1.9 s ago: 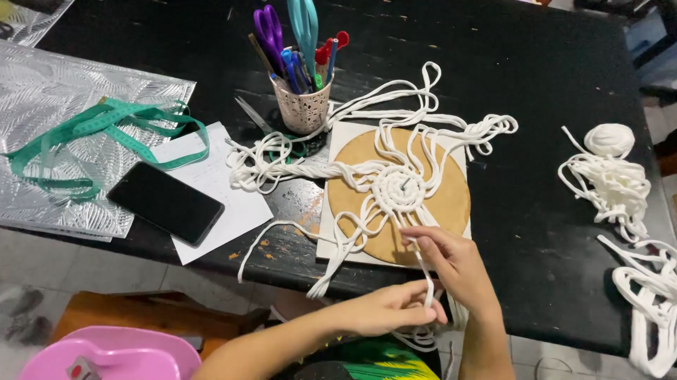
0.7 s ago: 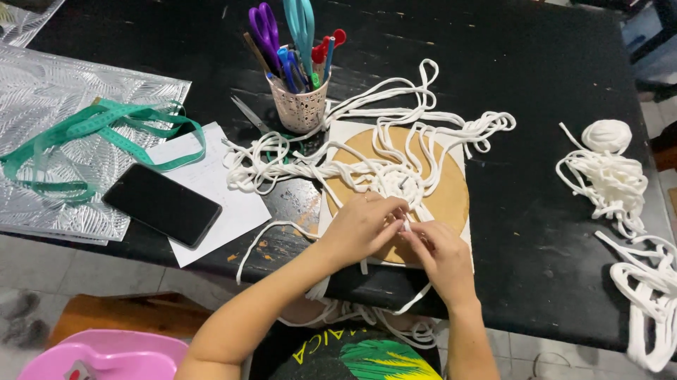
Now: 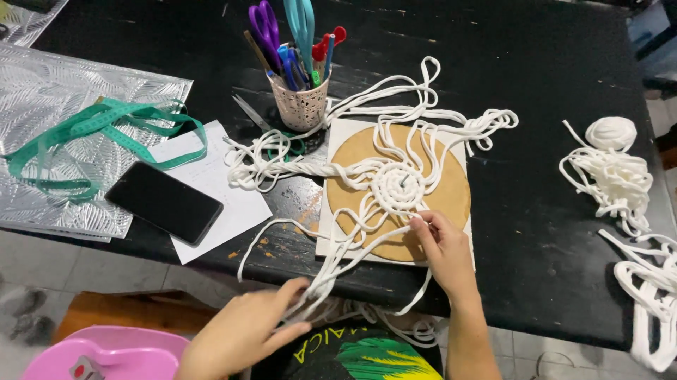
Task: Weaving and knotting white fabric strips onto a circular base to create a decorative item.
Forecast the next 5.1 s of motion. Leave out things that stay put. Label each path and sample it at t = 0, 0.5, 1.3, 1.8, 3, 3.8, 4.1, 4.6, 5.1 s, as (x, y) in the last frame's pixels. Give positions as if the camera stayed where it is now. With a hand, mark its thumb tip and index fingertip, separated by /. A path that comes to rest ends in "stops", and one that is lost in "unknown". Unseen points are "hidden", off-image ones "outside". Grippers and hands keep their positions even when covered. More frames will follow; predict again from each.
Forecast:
left hand: (306, 328)/(305, 287) (365, 214)/(363, 209) (382, 221)/(378, 227) (330, 274)/(342, 270) (408, 230)/(402, 227) (366, 314)/(357, 282) (406, 226)/(401, 219) (391, 219)/(385, 218) (382, 234)/(374, 227)
right hand: (414, 220)/(410, 225) (414, 227)/(420, 218) (404, 214)/(408, 210) (412, 216)/(408, 214) (419, 215)/(418, 223) (417, 214)/(416, 227) (422, 215)/(415, 215) stops

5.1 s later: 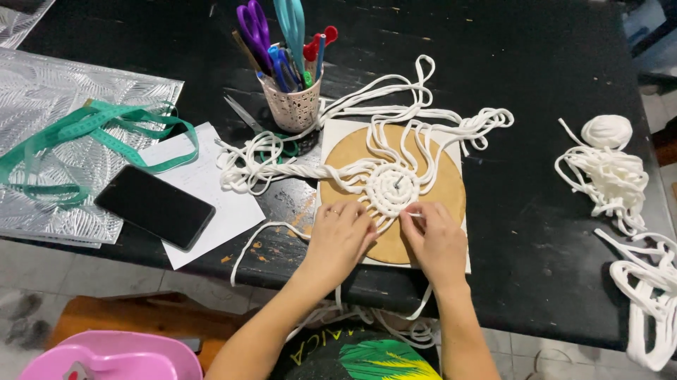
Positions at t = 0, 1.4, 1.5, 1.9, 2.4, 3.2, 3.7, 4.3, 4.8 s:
left hand: (376, 235)/(367, 228) (383, 224)/(377, 219) (383, 223)/(377, 220) (383, 214)/(376, 207) (394, 215)/(383, 203) (403, 252)/(404, 233) (427, 235)/(438, 251) (415, 234)/(411, 208) (407, 227)/(415, 210)
right hand: (401, 215)/(408, 213) (400, 217)/(402, 214) (400, 217)/(404, 214) (402, 211)/(406, 204) (399, 216)/(404, 206) (417, 241)/(424, 249) (442, 230)/(406, 228) (426, 215)/(430, 203) (414, 228)/(413, 224)

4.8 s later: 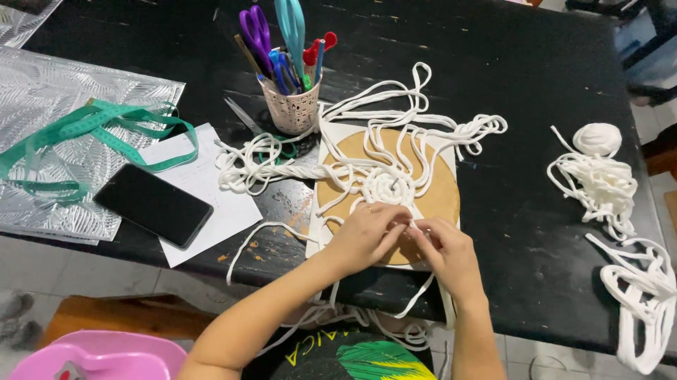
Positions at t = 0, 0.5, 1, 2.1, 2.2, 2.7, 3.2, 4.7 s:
left hand: (403, 228)/(411, 212) (322, 360)/(336, 317) (409, 248)/(399, 220) (375, 236)/(375, 243) (380, 255)/(371, 255) (417, 210)/(419, 202) (406, 213)/(404, 206) (413, 226)/(406, 211)
right hand: (409, 230)/(409, 226) (417, 219)/(415, 222) (412, 219)/(407, 221) (399, 216)/(405, 211) (400, 215)/(407, 212) (427, 212)/(426, 201) (413, 223)/(415, 220) (411, 211)/(407, 211)

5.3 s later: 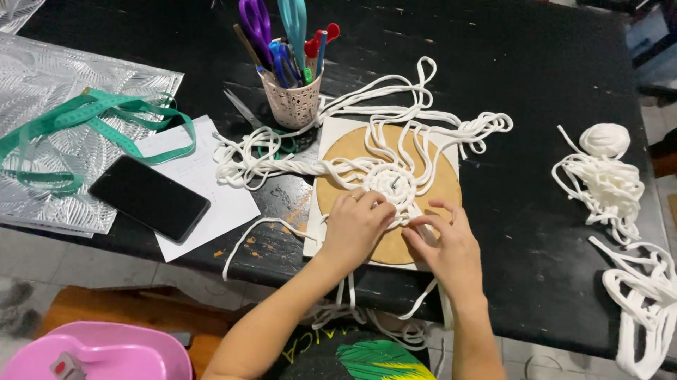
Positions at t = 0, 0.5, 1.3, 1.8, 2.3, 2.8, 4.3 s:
left hand: (392, 218)/(390, 212) (395, 216)/(394, 212) (391, 229)/(384, 226) (392, 267)/(383, 261) (393, 217)/(392, 213) (397, 216)/(395, 210) (402, 216)/(393, 212)
right hand: (406, 231)/(416, 228) (401, 220)/(407, 220) (409, 220)/(414, 215) (408, 212)/(417, 212) (400, 222)/(406, 219) (403, 223)/(409, 223) (422, 249)/(433, 249)

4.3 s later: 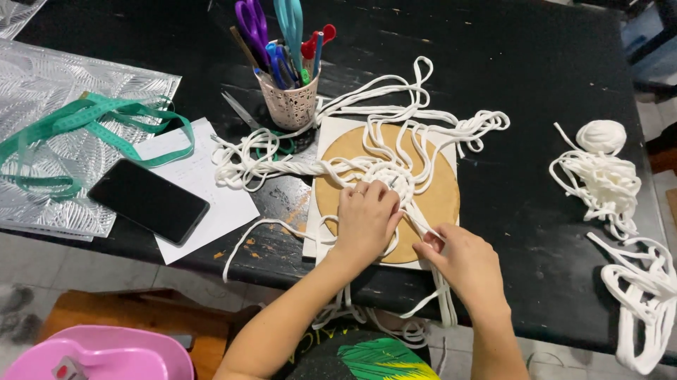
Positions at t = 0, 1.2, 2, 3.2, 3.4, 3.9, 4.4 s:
left hand: (401, 214)/(391, 211) (429, 301)/(443, 277) (393, 161)/(396, 155) (363, 315)/(362, 279) (420, 237)/(408, 210) (399, 219)/(396, 214) (391, 222)/(386, 223)
right hand: (420, 247)/(432, 246) (430, 227)/(417, 219) (429, 217)/(435, 206) (424, 211)/(420, 217) (417, 209)/(415, 213) (415, 223)/(416, 207) (412, 211)/(413, 201)

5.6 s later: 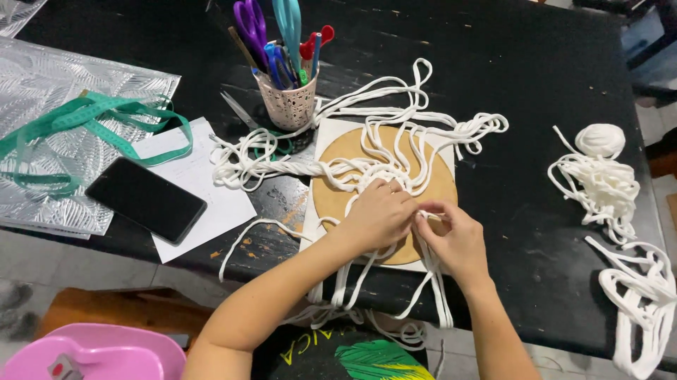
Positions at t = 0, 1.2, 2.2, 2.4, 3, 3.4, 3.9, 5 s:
left hand: (410, 225)/(408, 212) (368, 354)/(355, 356) (393, 219)/(391, 221) (388, 221)/(388, 228) (396, 239)/(392, 223) (395, 220)/(393, 208) (326, 276)/(320, 245) (352, 259)/(355, 253)
right hand: (414, 218)/(421, 207) (421, 210)/(415, 215) (412, 216)/(414, 203) (406, 215)/(409, 201) (406, 210)/(414, 202) (404, 219)/(409, 206) (392, 220)/(394, 175) (410, 240)/(422, 231)

